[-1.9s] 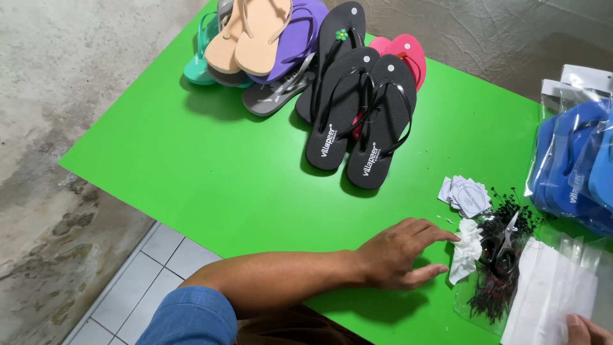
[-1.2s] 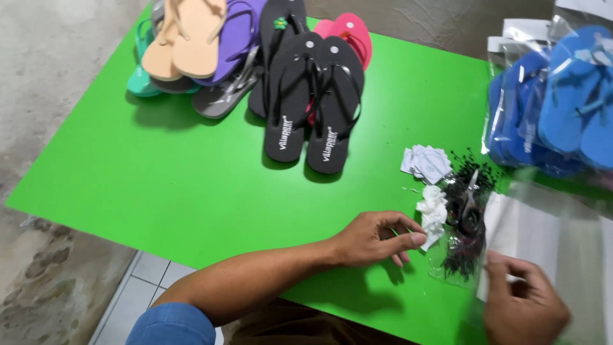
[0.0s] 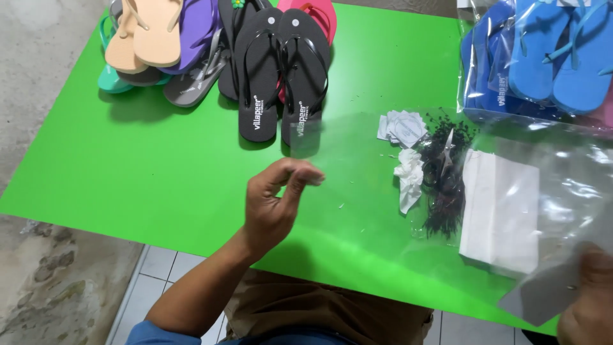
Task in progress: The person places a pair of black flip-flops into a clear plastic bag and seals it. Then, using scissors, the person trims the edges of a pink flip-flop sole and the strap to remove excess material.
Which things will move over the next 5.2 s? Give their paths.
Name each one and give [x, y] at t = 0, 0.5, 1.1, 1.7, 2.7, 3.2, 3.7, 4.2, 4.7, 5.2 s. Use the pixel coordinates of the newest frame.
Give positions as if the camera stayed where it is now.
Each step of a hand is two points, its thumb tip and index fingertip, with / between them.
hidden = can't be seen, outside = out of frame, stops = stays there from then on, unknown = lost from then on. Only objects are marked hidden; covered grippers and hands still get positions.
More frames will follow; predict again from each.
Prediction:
pair of black flip-flops: [282, 79] [282, 79] [282, 79] [284, 79] [338, 132] [333, 132] [338, 136] [365, 199] [403, 222] [479, 241]
clear plastic bag with white header: [450, 211] [258, 233] [239, 212] [244, 205] stops
left hand: [305, 173]/[316, 178] [179, 199]/[170, 224] [246, 207]/[228, 168] [256, 124]/[239, 118] [333, 198]/[322, 189] [317, 198]/[311, 191] [320, 206]/[314, 201] [326, 248]/[321, 231] [338, 245]/[337, 233] [346, 225]/[325, 176]
right hand: [574, 240]/[549, 252] [349, 226]/[353, 255] [318, 237]/[325, 208] [298, 126]/[312, 118] [359, 198]/[360, 198] [350, 203]/[349, 190] [376, 191]/[366, 178] [425, 134]/[414, 149] [456, 179]/[442, 170] [549, 215]/[537, 199]

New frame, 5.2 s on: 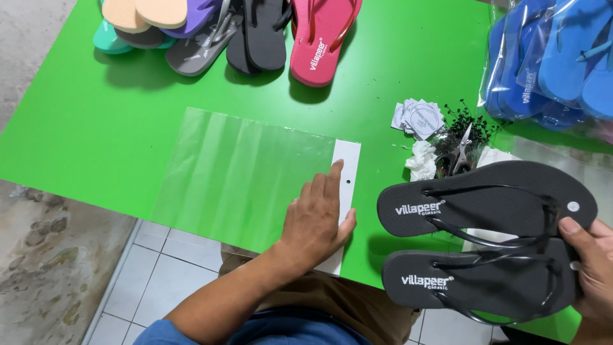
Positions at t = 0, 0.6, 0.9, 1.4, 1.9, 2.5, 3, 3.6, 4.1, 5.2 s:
pair of black flip-flops: [487, 240] [433, 220] [436, 212] [424, 200] [365, 197] [339, 193] [330, 187] [315, 176] [293, 176] [273, 181]
clear plastic bag with white header: [256, 189] [250, 191] [246, 186] [256, 176] [256, 178] [241, 168] [256, 169] [255, 179] [236, 184] [232, 188]
left hand: [355, 213]/[338, 161] [335, 206]/[326, 161] [330, 201]/[329, 158] [334, 197]/[337, 142] [347, 192]/[350, 136] [345, 194]/[348, 149] [317, 220]/[322, 181] [333, 219]/[348, 184] [339, 224]/[341, 178] [346, 190]/[366, 156]
right hand: [565, 220]/[553, 203] [501, 193]/[490, 192] [495, 185]/[486, 191] [486, 188]/[489, 166] [411, 204]/[431, 181] [393, 196]/[382, 185] [386, 197]/[376, 185] [372, 194]/[364, 177] [357, 193]/[343, 200] [349, 186]/[354, 217]

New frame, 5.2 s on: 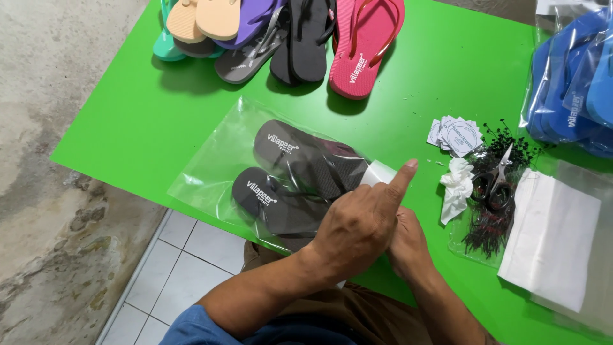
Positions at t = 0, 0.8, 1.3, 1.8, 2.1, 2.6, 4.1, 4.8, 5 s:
pair of black flip-flops: [308, 186] [303, 173] [319, 188] [320, 183] [316, 179] [309, 171] [300, 173] [312, 159] [312, 159]
clear plastic bag with white header: [287, 184] [308, 178] [341, 193] [340, 189] [338, 190] [336, 186] [325, 187] [322, 179] [318, 177]
left hand: [385, 198]/[410, 166] [412, 202]/[404, 158] [244, 154]/[234, 139] [239, 153]/[232, 140] [241, 151]/[232, 138] [232, 147]/[225, 134] [226, 153]/[221, 142] [255, 169]/[248, 146] [260, 160]/[242, 133]
right hand: [384, 197]/[386, 228] [348, 192]/[359, 179] [365, 174]/[363, 184] [370, 229]/[400, 170] [378, 253]/[381, 198] [351, 243]/[365, 208] [372, 206]/[379, 174] [399, 173]/[397, 190] [465, 155]/[455, 170]

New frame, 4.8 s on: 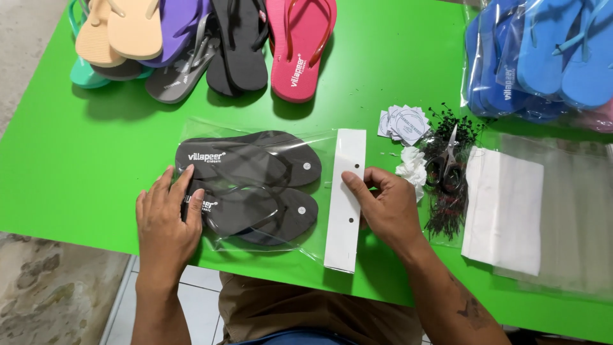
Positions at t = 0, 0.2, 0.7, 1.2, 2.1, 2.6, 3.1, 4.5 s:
clear plastic bag with white header: [273, 194] [268, 193] [268, 193] [268, 193] [268, 193] [268, 193] [268, 193] [254, 200]
small square paper label: hidden hidden hidden hidden [457, 133] [443, 138] [432, 141] [307, 186]
left hand: [203, 193]/[191, 170] [206, 183]/[180, 158] [387, 132]/[391, 124] [405, 138]/[413, 131] [431, 111]/[467, 104] [432, 128]/[441, 86] [421, 131]/[432, 88] [223, 224]/[213, 208]
right hand: [349, 175]/[352, 191] [407, 148]/[401, 164] [470, 137]/[467, 148] [465, 136]/[462, 146] [467, 139]/[464, 148] [469, 137]/[461, 145] [454, 141]/[453, 146] [318, 179]/[324, 184]

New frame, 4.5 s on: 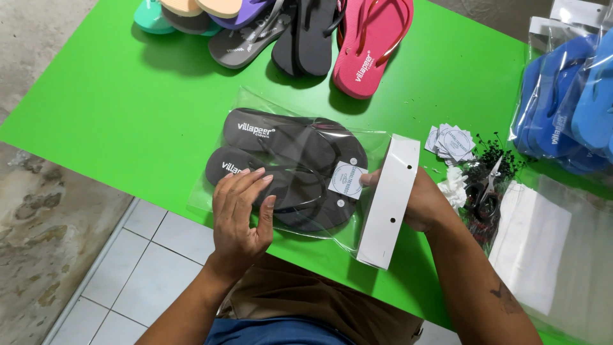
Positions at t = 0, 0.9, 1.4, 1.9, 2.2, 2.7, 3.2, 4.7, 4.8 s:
pair of black flip-flops: [289, 172] [289, 172] [289, 172] [311, 202] [340, 230] [357, 215] [361, 217] [353, 201] [354, 200]
clear plastic bag with white header: [308, 180] [317, 180] [327, 185] [328, 190] [342, 214] [360, 204] [366, 204] [359, 188] [360, 187]
small square paper label: [349, 179] [351, 180] [351, 180] [347, 164] [351, 175] [369, 167] [370, 180] [365, 161] [365, 160]
left hand: [274, 196]/[269, 178] [282, 198]/[279, 185] [398, 142]/[389, 103] [345, 114]/[336, 114] [342, 132]/[329, 133] [365, 109]/[355, 119] [370, 145]/[356, 131] [334, 95]/[336, 100] [343, 102]/[342, 109]
right hand: [364, 175]/[368, 181] [396, 180]/[410, 185] [394, 186]/[403, 162] [455, 158]/[422, 158] [421, 159]/[421, 153] [436, 148]/[428, 156] [412, 158]/[423, 156] [428, 142]/[431, 144] [427, 140]/[430, 143]

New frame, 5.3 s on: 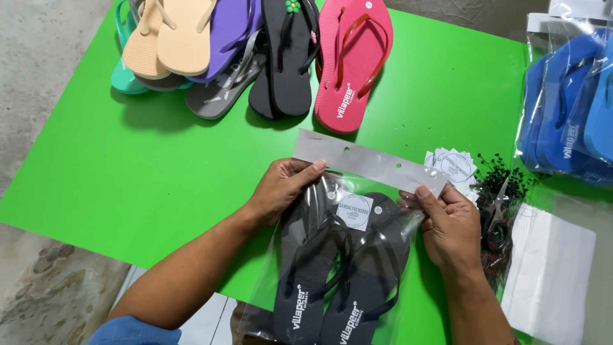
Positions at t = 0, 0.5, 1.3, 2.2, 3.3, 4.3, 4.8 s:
pair of black flip-flops: [338, 265] [344, 269] [342, 260] [340, 200] outside outside outside
clear plastic bag with white header: [345, 244] [351, 247] [343, 243] [331, 182] hidden outside outside
small square paper label: [354, 211] [356, 211] [348, 197] [319, 136] outside outside hidden
left hand: [326, 166]/[328, 175] [326, 168]/[325, 186] [314, 153]/[317, 170] [265, 116]/[284, 120] [414, 175]/[418, 155] [419, 179]/[421, 169] [404, 169]/[415, 169]
right hand: [420, 186]/[422, 184] [414, 187]/[421, 184] [430, 185]/[414, 182] [379, 257]/[373, 247] outside outside [385, 239]/[382, 254]

